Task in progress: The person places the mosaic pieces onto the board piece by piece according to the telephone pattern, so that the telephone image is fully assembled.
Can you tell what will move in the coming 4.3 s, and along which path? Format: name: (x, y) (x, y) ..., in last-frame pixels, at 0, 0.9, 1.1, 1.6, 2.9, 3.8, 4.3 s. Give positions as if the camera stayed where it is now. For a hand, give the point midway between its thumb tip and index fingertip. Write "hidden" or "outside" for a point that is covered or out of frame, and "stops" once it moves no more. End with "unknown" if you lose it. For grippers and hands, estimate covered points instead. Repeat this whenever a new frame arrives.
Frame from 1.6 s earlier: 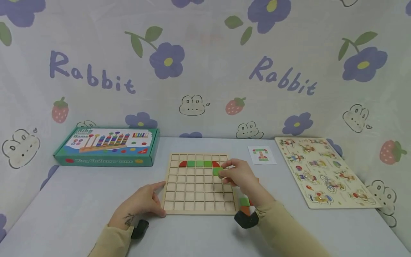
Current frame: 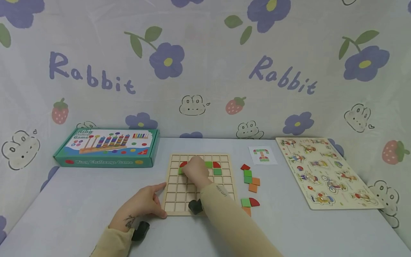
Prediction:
orange square tile: (256, 181) (256, 181) (256, 181) (256, 181) (254, 172) (202, 169) (200, 172)
right hand: (192, 167) (214, 162) (230, 169) (259, 176) (253, 168) (206, 163) (205, 166)

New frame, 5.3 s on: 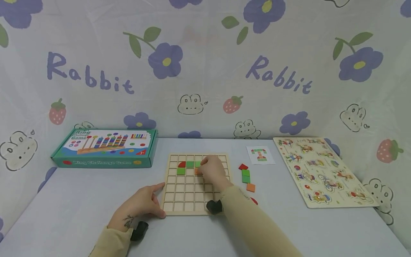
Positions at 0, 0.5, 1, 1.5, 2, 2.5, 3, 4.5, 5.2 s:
orange square tile: (250, 188) (250, 188) (250, 188) (250, 188) (251, 189) (227, 174) (205, 175) (198, 179) (199, 179)
right hand: (204, 164) (224, 160) (250, 175) (251, 183) (252, 185) (230, 167) (209, 167) (205, 171) (236, 175)

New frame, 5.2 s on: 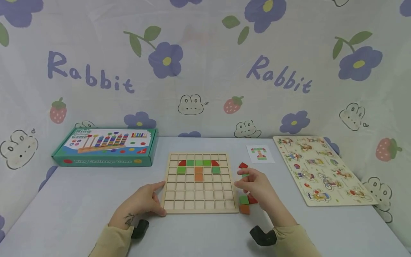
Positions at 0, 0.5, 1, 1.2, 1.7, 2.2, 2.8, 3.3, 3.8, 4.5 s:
orange square tile: (245, 209) (245, 209) (244, 209) (244, 209) (244, 202) (223, 179) (205, 181) (200, 186) stops
right hand: (236, 173) (248, 200) (246, 203) (246, 204) (244, 196) (225, 172) (208, 174) (204, 178) stops

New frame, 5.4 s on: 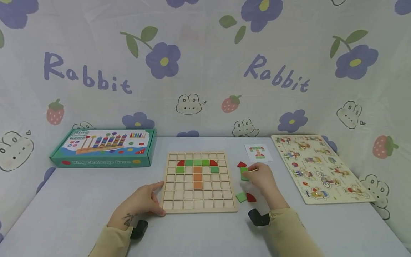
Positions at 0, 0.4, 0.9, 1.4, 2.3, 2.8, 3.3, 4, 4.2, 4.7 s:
red quarter-circle tile: (251, 198) (251, 198) (248, 196) (250, 191) (211, 181) (206, 185) stops
right hand: (245, 168) (251, 178) (248, 192) (248, 188) (214, 175) (210, 179) (209, 180) (226, 164) (236, 161) (240, 159)

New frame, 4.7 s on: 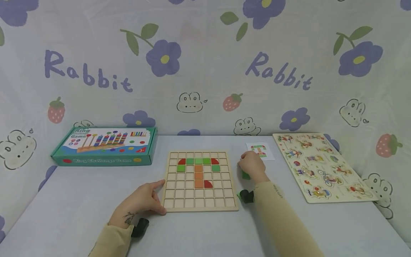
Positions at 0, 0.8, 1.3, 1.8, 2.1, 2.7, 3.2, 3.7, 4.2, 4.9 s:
red quarter-circle tile: (240, 163) (233, 161) (200, 166) (185, 174) (185, 178) (189, 184) stops
right hand: (242, 158) (234, 157) (204, 162) (190, 167) (191, 172) (195, 177) (195, 178) (217, 172) (242, 181) (242, 190)

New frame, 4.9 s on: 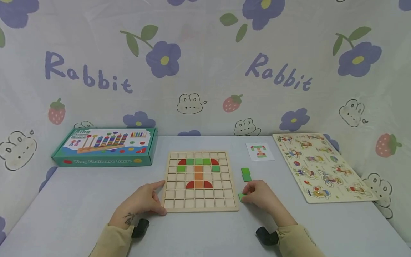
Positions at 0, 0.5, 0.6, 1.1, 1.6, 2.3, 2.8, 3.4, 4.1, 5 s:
light green square tile: (242, 196) (245, 197) (245, 197) (229, 188) (213, 192) (208, 193) stops
darker green square tile: (247, 178) (247, 178) (247, 178) (247, 178) (247, 178) (247, 178) (247, 178) (247, 178) (245, 179) (218, 169)
right hand: (242, 191) (245, 193) (245, 193) (230, 181) (216, 184) (214, 185) (221, 174) (250, 171) (247, 177) (222, 167)

